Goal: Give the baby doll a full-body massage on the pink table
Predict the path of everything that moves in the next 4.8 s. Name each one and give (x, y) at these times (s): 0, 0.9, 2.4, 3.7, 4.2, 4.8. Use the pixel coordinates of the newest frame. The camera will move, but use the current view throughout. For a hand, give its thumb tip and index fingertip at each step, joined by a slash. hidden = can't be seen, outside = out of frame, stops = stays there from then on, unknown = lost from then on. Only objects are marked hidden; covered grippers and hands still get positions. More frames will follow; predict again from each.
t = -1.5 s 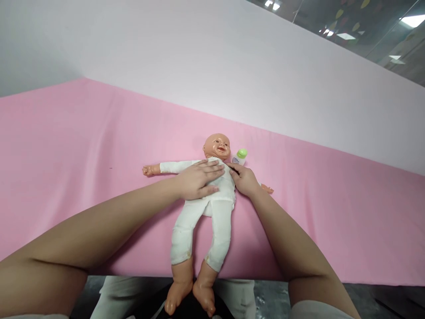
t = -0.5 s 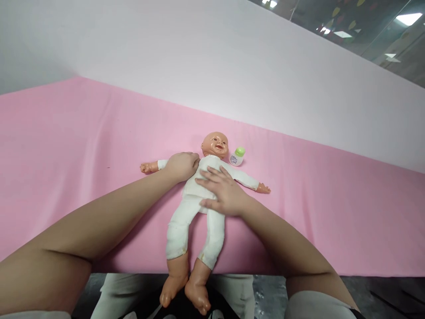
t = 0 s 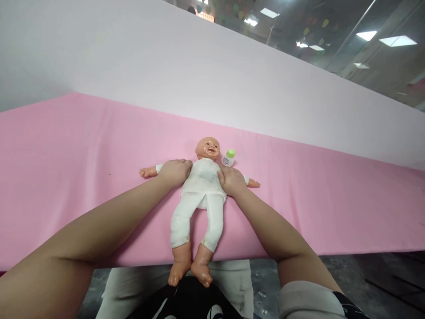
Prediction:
left hand: (189, 167)/(188, 170) (160, 164)/(155, 161) (156, 155)/(153, 155) (157, 156)/(158, 155) (159, 160)/(158, 153) (158, 154)/(157, 155)
right hand: (218, 172)/(218, 165) (244, 183)/(246, 177) (251, 171)/(253, 171) (249, 168)/(249, 172) (247, 175)/(248, 171) (249, 169)/(249, 173)

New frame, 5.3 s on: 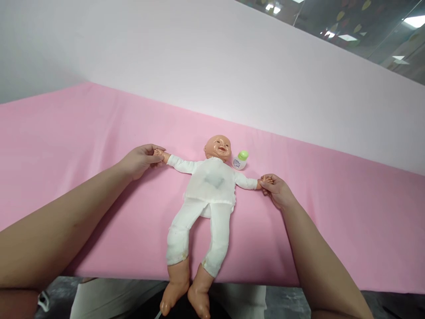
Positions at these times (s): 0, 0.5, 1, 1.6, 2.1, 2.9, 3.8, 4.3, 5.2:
left hand: (166, 158)/(165, 151) (164, 151)/(164, 150) (166, 157)/(164, 152) (163, 155)/(165, 150) (166, 154)/(164, 153) (166, 158)/(165, 152) (167, 159)/(165, 149) (183, 167)/(178, 166) (197, 184)/(202, 173)
right hand: (259, 181)/(263, 180) (264, 175)/(261, 174) (258, 180)/(263, 182) (263, 176)/(261, 173) (259, 179)/(264, 182) (258, 183)/(261, 180) (264, 175)/(265, 173) (253, 177)/(257, 173) (235, 192)/(230, 181)

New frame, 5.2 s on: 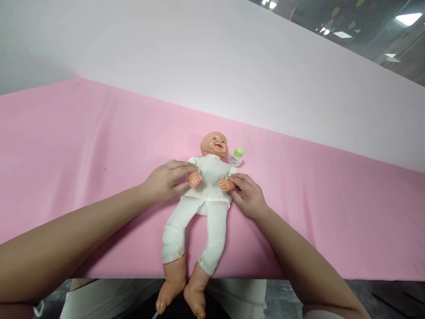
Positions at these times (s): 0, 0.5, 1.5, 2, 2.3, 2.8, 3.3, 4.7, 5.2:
left hand: (193, 183)/(198, 171) (171, 156)/(163, 149) (184, 168)/(183, 158) (166, 154)/(156, 145) (179, 162)/(175, 148) (191, 175)/(194, 167) (164, 153)/(160, 147) (162, 155)/(156, 147) (190, 176)/(191, 169)
right hand: (232, 190)/(226, 178) (252, 170)/(257, 166) (237, 181)/(239, 171) (256, 170)/(264, 166) (245, 177)/(254, 163) (235, 184)/(235, 171) (258, 170)/(266, 165) (256, 172)/(264, 168) (234, 190)/(231, 181)

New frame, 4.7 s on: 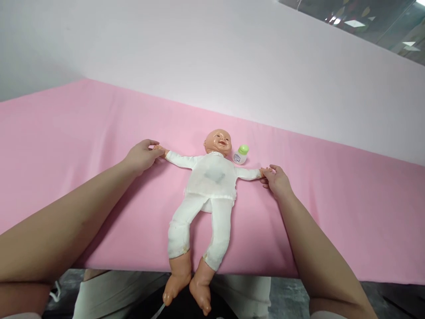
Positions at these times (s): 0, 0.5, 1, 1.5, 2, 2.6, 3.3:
left hand: (167, 152)/(160, 145) (195, 173)/(195, 166) (189, 165)/(188, 156) (170, 151)/(164, 145) (200, 186)/(206, 180) (171, 153)/(168, 139) (192, 173)/(195, 164)
right hand: (261, 169)/(268, 165) (239, 188)/(235, 178) (246, 180)/(251, 165) (260, 169)/(267, 163) (233, 192)/(226, 185) (259, 170)/(266, 160) (240, 183)/(239, 172)

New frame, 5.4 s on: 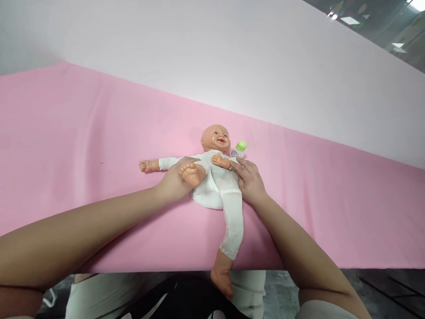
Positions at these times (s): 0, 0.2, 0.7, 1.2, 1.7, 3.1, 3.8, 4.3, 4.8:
right hand: (239, 174)/(230, 163) (236, 172)/(238, 160) (255, 162)/(257, 161) (251, 164)/(254, 156) (228, 183)/(224, 172) (226, 185)/(222, 167) (255, 162)/(259, 154) (243, 173)/(246, 152) (224, 188)/(223, 166)

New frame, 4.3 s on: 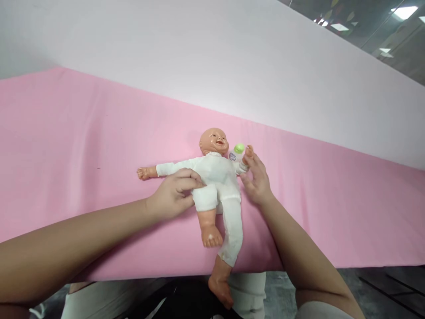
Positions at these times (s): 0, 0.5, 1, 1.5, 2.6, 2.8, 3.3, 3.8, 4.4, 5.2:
left hand: (200, 193)/(207, 192) (200, 184)/(201, 185) (209, 229)/(214, 229) (202, 184)/(207, 184) (206, 222)/(213, 220) (200, 200)/(207, 200) (197, 181)/(197, 185) (205, 228)/(215, 226) (192, 180)/(191, 185) (203, 218)/(211, 217)
right hand: (241, 175)/(243, 155) (222, 190)/(221, 169) (253, 165)/(256, 161) (229, 182)/(231, 160) (253, 165)/(255, 158) (247, 169)/(249, 154) (222, 190)/(219, 170) (253, 164)/(255, 159) (225, 190)/(223, 164) (251, 164)/(255, 155)

